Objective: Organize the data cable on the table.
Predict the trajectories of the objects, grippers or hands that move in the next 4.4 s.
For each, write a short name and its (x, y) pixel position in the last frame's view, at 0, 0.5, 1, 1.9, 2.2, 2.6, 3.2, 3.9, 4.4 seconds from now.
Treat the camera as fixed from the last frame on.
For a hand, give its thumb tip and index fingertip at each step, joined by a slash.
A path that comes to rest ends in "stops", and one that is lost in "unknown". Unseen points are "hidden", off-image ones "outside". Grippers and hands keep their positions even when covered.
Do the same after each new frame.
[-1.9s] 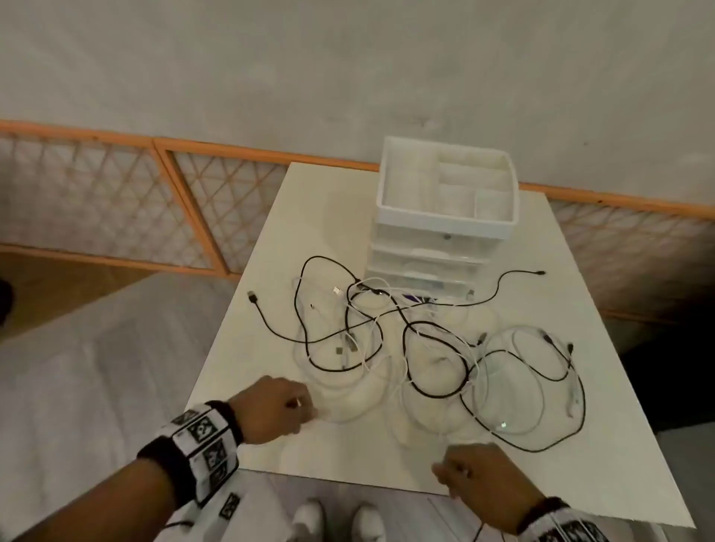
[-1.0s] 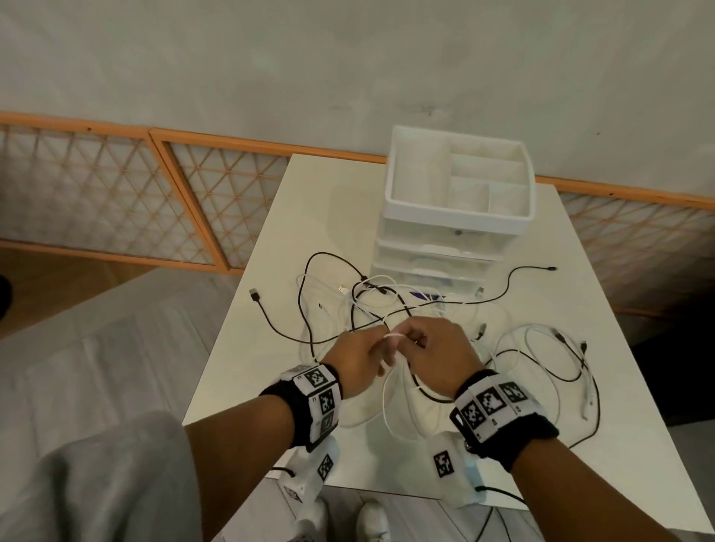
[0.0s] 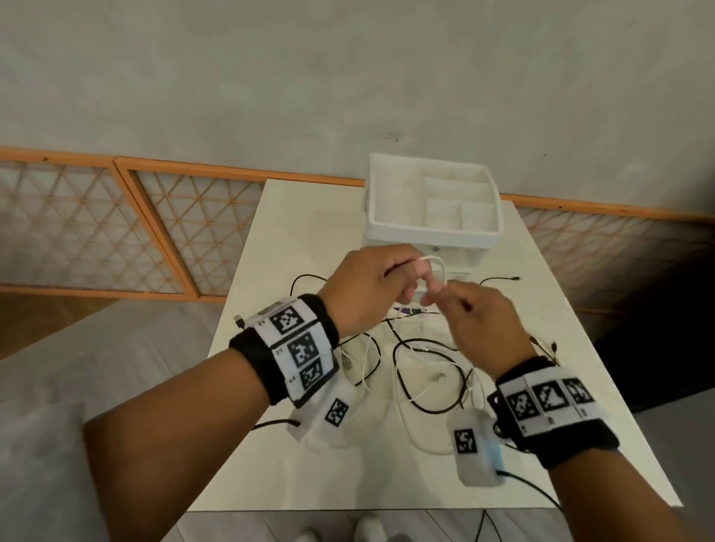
bunch of white and black data cables: (430, 274) (442, 279) (451, 243) (410, 324) (403, 329) (375, 338) (414, 309) (470, 268) (460, 266)
left hand: (423, 263)/(428, 282) (364, 321)/(363, 336) (446, 249)/(454, 263) (341, 331)/(348, 346) (382, 330)/(382, 347) (321, 353)/(326, 365) (381, 315)/(383, 345) (461, 271)/(464, 300) (441, 216)/(413, 243)
right hand: (425, 288)/(419, 293) (573, 202)/(554, 203) (462, 263)/(466, 268) (488, 343)/(474, 304) (430, 328)/(437, 344) (398, 397)/(387, 382) (396, 412)/(395, 401) (488, 281)/(486, 263) (524, 292)/(514, 309)

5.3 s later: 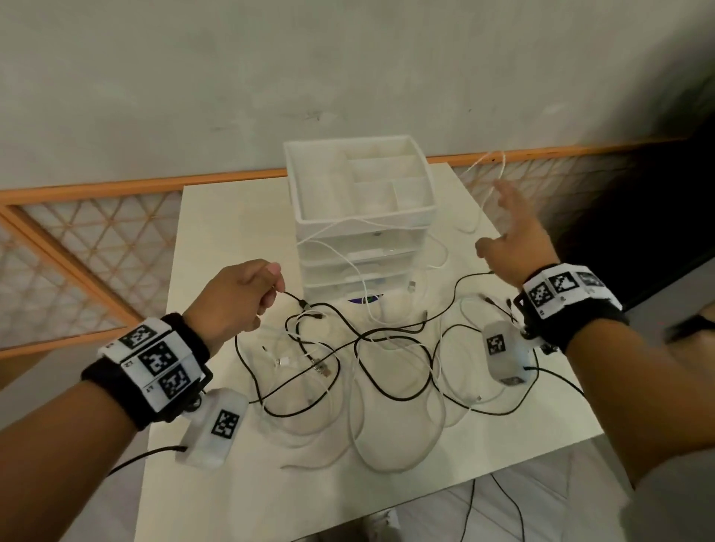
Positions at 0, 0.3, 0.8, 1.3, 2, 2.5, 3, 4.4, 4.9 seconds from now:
bunch of white and black data cables: (352, 263) (339, 302) (344, 338) (342, 341) (330, 322) (373, 256) (368, 193) (342, 246) (354, 284)
left hand: (275, 266)/(281, 294) (320, 287)/(313, 320) (260, 350)/(261, 378) (303, 341)/(310, 360) (292, 341)/(287, 372) (351, 268)/(369, 279) (322, 194)/(342, 189) (308, 271)/(321, 289) (330, 290)/(344, 315)
right hand: (478, 244)/(493, 186) (358, 316)/(360, 259) (423, 304)/(426, 305) (350, 370)/(343, 333) (360, 430)/(364, 427) (412, 161)/(398, 162) (460, 219)/(451, 220) (370, 295)/(372, 265) (376, 289)/(366, 283)

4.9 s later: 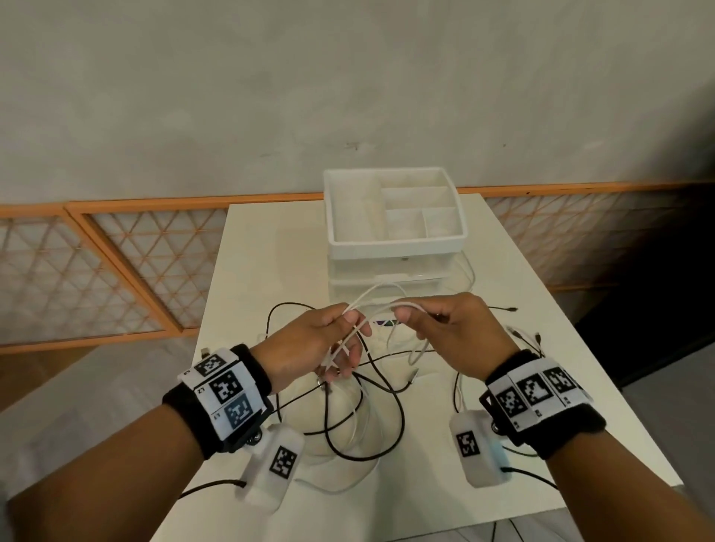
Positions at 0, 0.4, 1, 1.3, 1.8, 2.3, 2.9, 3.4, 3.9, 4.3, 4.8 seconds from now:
bunch of white and black data cables: (378, 304) (375, 323) (353, 350) (359, 338) (338, 329) (358, 294) (374, 291) (375, 293) (383, 326) (362, 357) (357, 338)
left hand: (355, 308)/(366, 333) (356, 304)/(350, 343) (310, 353)/(302, 379) (313, 359)/(297, 385) (302, 341)/(299, 368) (316, 313)/(313, 337) (313, 330)/(307, 358) (333, 293)/(330, 325) (321, 334)/(332, 349) (300, 380)/(318, 383) (303, 378)/(314, 387)
right hand: (399, 311)/(389, 305) (382, 356)/(379, 359) (382, 355)/(380, 310) (398, 315)/(399, 313) (375, 380)/(363, 355) (423, 239)/(415, 233) (504, 166)/(501, 166) (439, 289)/(444, 243) (449, 317)/(447, 322) (385, 379)/(376, 329) (385, 396)/(382, 370)

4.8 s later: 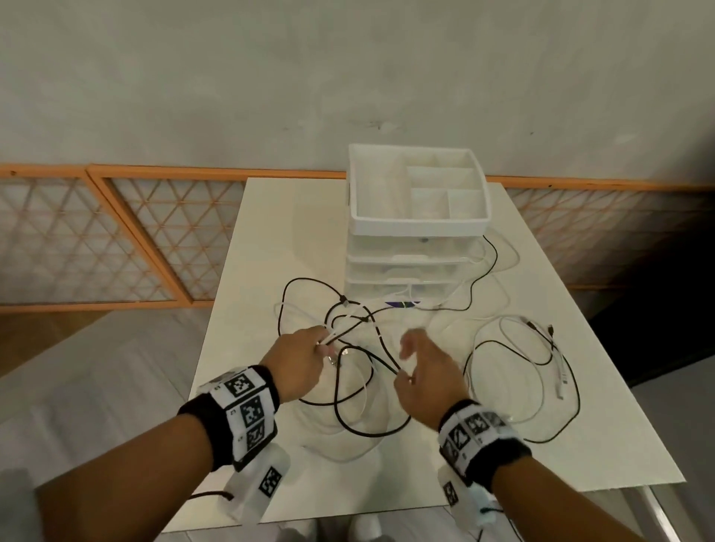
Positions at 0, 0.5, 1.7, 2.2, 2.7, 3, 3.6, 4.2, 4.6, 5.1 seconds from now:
bunch of white and black data cables: (374, 314) (377, 305) (422, 286) (414, 287) (402, 277) (408, 279) (421, 289) (412, 312) (389, 317) (394, 301)
left hand: (319, 349)/(329, 358) (345, 297)/(332, 325) (354, 295)/(343, 313) (345, 290)/(342, 310) (380, 277)/(378, 297) (386, 279)/(386, 308) (354, 324)/(364, 341) (388, 313)/(365, 337) (357, 340)/(358, 346) (353, 311)/(363, 326)
right hand: (397, 372)/(397, 347) (411, 335)/(410, 345) (546, 203)/(535, 189) (513, 240)/(537, 213) (419, 281)/(409, 284) (422, 277)/(415, 252) (484, 251)/(485, 254) (426, 314)/(436, 321) (417, 335)/(418, 295) (397, 382)/(391, 373)

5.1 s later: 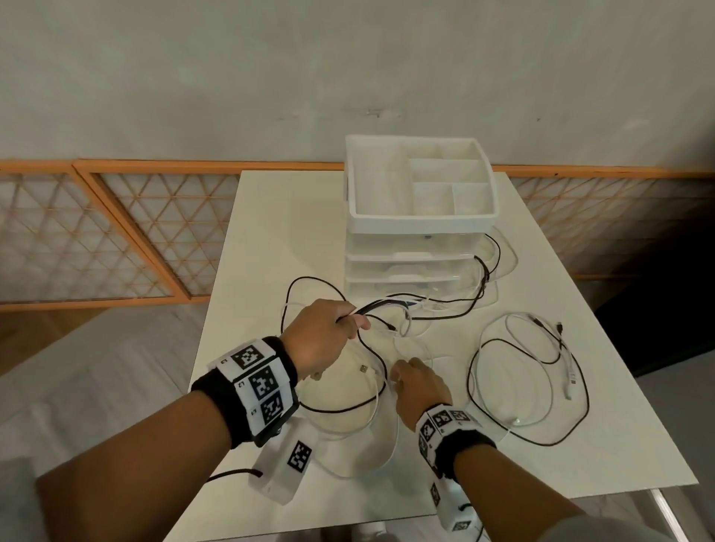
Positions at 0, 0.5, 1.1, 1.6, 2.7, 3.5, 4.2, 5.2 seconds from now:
bunch of white and black data cables: (397, 304) (389, 299) (395, 285) (407, 256) (414, 284) (418, 301) (421, 320) (401, 329)
left hand: (353, 316)/(364, 331) (333, 306)/(341, 319) (391, 282)/(390, 301) (379, 228)/(358, 263) (348, 267)/(343, 294) (366, 267)/(363, 295) (341, 353)/(344, 372) (334, 347)/(343, 365)
right hand: (400, 385)/(393, 375) (444, 294)/(436, 296) (393, 315)/(398, 305) (424, 335)/(432, 345) (509, 229)/(506, 240) (477, 295)/(477, 259) (497, 288)/(493, 278) (388, 409)/(399, 390)

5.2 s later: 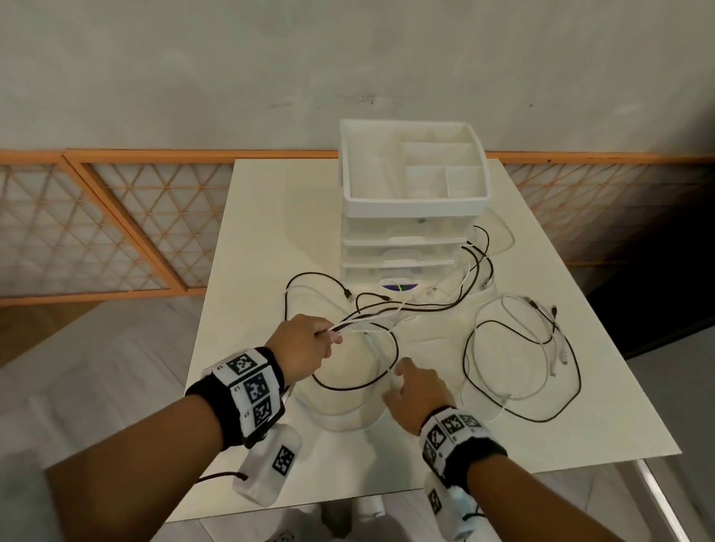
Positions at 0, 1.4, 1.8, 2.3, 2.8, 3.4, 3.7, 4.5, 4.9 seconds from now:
bunch of white and black data cables: (397, 310) (418, 290) (416, 251) (429, 281) (427, 280) (410, 273) (405, 281) (430, 287) (413, 287)
left hand: (331, 329)/(340, 345) (352, 290)/(346, 306) (406, 233)/(406, 251) (372, 274)/(371, 290) (368, 264)/(365, 281) (401, 260)/(403, 279) (402, 274)/(398, 293) (385, 293)/(386, 314) (372, 298)/(380, 319)
right hand: (385, 389)/(395, 371) (571, 140)/(560, 148) (417, 276)/(416, 267) (542, 115)/(546, 135) (528, 152)/(545, 132) (418, 279)/(424, 298) (410, 300)/(415, 293) (458, 302)/(450, 251) (429, 285)/(429, 269)

